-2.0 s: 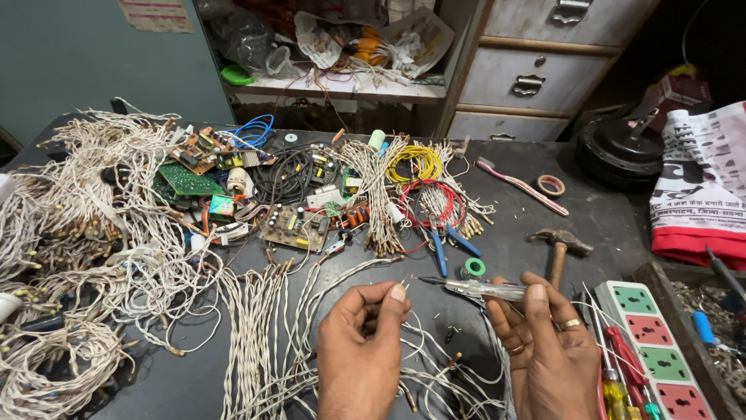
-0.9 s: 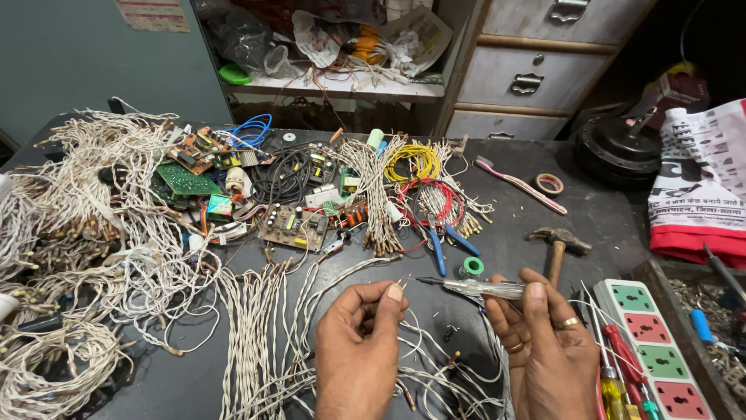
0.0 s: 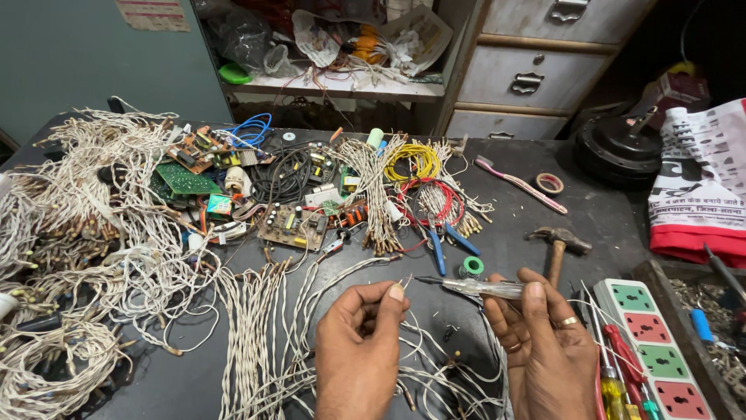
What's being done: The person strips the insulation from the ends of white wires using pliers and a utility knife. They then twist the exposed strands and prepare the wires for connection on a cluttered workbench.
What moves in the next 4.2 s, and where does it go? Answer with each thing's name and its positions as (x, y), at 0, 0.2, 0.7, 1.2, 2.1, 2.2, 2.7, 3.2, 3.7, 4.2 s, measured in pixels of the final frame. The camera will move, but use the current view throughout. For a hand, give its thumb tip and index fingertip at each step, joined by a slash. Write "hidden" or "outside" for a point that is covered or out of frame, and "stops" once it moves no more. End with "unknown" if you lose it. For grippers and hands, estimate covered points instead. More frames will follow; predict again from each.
clear tester screwdriver: (473, 287) (473, 287) (473, 286) (474, 287) (473, 287) (473, 287) (518, 285) (541, 292) (471, 338) (493, 328)
thin white wire: (414, 322) (414, 322) (414, 322) (412, 322) (414, 322) (414, 322) (413, 321) (417, 316) (423, 315) (435, 333)
left hand: (398, 291)/(398, 292) (397, 290)/(397, 290) (397, 294)/(396, 289) (395, 293)/(395, 288) (396, 292)/(395, 288) (397, 290)/(396, 288) (394, 295)/(394, 290) (394, 286)/(404, 287) (404, 288)/(413, 288) (389, 274)/(399, 279)
right hand: (537, 289)/(521, 278) (537, 288)/(521, 279) (536, 288)/(522, 279) (536, 288)/(520, 279) (536, 288)/(525, 271) (538, 287)/(527, 270) (585, 272)/(559, 265) (569, 278)/(540, 277) (438, 335)/(431, 323) (461, 319)/(457, 319)

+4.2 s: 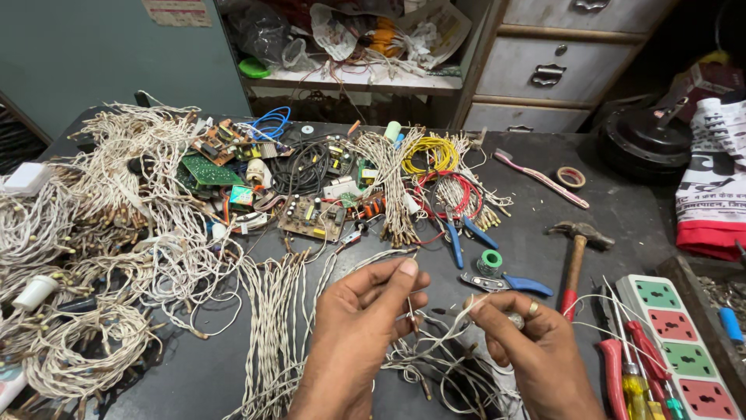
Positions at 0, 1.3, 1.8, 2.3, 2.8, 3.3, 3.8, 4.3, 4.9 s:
clear tester screwdriver: (513, 321) (529, 314) (522, 315) (519, 280) (551, 263) (546, 268) (540, 268) (530, 272) (517, 272)
thin white wire: (455, 323) (452, 292) (455, 289) (455, 276) (449, 277) (441, 279) (442, 279) (456, 305) (459, 307)
left hand: (409, 263)/(419, 269) (421, 283)/(417, 280) (436, 292)/(434, 288) (417, 284)/(422, 286) (410, 285)/(410, 286) (405, 285)/(403, 286) (403, 287)/(402, 288) (425, 293)/(415, 294) (430, 296)/(420, 298)
right hand: (481, 311)/(476, 311) (494, 296)/(480, 289) (485, 296)/(474, 291) (573, 272)/(538, 260) (630, 254)/(603, 243) (625, 256)/(601, 247) (619, 259)/(598, 250) (612, 259)/(587, 247) (598, 259)/(572, 250)

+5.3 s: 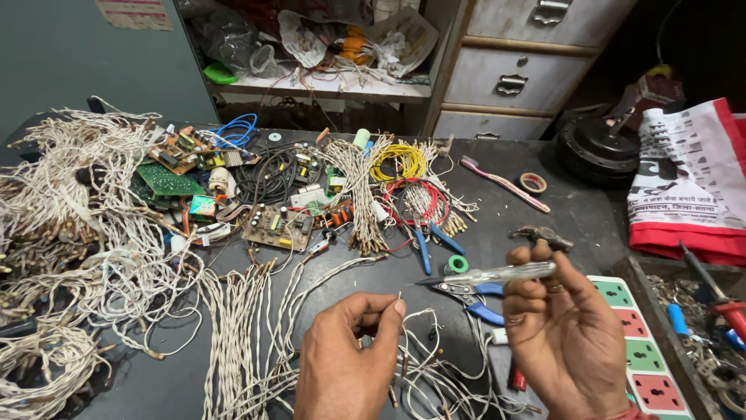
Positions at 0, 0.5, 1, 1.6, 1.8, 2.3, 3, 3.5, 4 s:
clear tester screwdriver: (490, 275) (497, 275) (503, 267) (499, 254) (489, 262) stops
thin white wire: (432, 312) (411, 287) (414, 290) (435, 308) (428, 292) (435, 279) (433, 289) (409, 316) (413, 334)
left hand: (401, 301)/(390, 303) (379, 285)/(373, 284) (379, 287)/(371, 288) (400, 299)/(392, 297) (390, 289)/(384, 286) (401, 277)/(397, 276) (401, 285)/(399, 277) (385, 277)/(381, 271) (394, 286)/(391, 275)
right hand: (568, 261)/(545, 253) (571, 261)/(549, 253) (577, 254)/(548, 247) (537, 256)/(531, 247) (527, 258)/(522, 252) (458, 299)/(433, 305) (473, 308)/(462, 295) (466, 334)/(457, 325) (441, 321)/(417, 335)

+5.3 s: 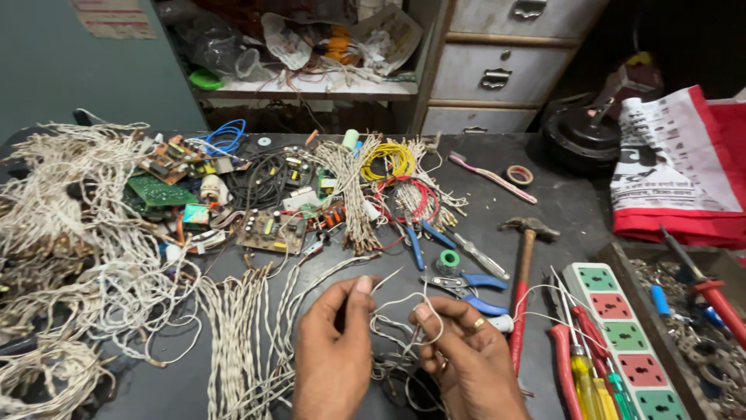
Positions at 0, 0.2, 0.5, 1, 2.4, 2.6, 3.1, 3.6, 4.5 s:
thin white wire: (414, 297) (410, 298) (410, 301) (419, 301) (434, 315) (434, 315) (431, 307) (434, 303) (437, 305)
left hand: (365, 287)/(375, 286) (372, 282)/(380, 297) (374, 288)/(378, 299) (382, 291)/(382, 281) (411, 303)/(408, 302) (411, 302)/(409, 301) (408, 298)/(405, 293) (409, 297)/(409, 288) (419, 301)/(422, 298)
right hand: (429, 319)/(428, 308) (425, 317)/(423, 310) (422, 318)/(418, 311) (427, 322)/(424, 313) (425, 329)/(425, 331) (425, 328)/(424, 326) (433, 312)/(420, 307) (440, 309)/(431, 301) (440, 307)/(437, 307)

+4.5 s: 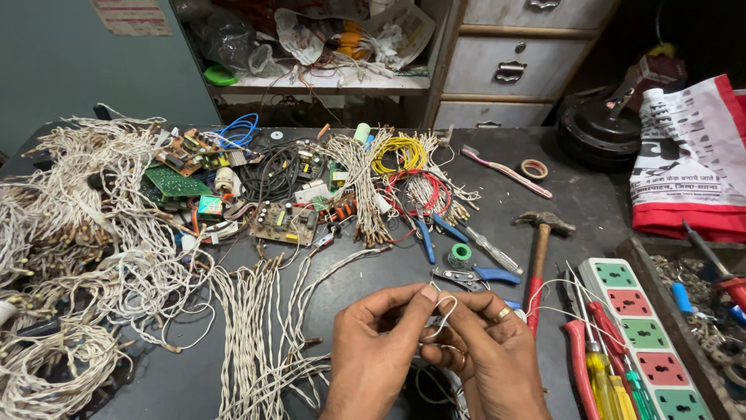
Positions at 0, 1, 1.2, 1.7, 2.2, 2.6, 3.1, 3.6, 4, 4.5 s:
thin white wire: (448, 300) (447, 309) (448, 310) (439, 305) (440, 301) (439, 304) (441, 306) (436, 310) (439, 321) (437, 315)
large yellow-handled screwdriver: (594, 357) (594, 357) (594, 357) (594, 357) (592, 351) (587, 364) outside (595, 244) (503, 228) (486, 221)
left hand: (429, 295)/(432, 293) (429, 299)/(434, 305) (428, 298)/(435, 307) (420, 290)/(422, 291) (422, 284)/(423, 287) (421, 286)/(422, 288) (420, 291)/(421, 291) (417, 290)/(414, 297) stops
right hand: (450, 302)/(447, 302) (445, 309)/(445, 312) (443, 308)/(443, 311) (482, 315)/(477, 319) (574, 387)/(614, 368) (585, 392)/(612, 386) outside (593, 261)/(613, 265) (511, 235)/(527, 231) (585, 396)/(597, 395)

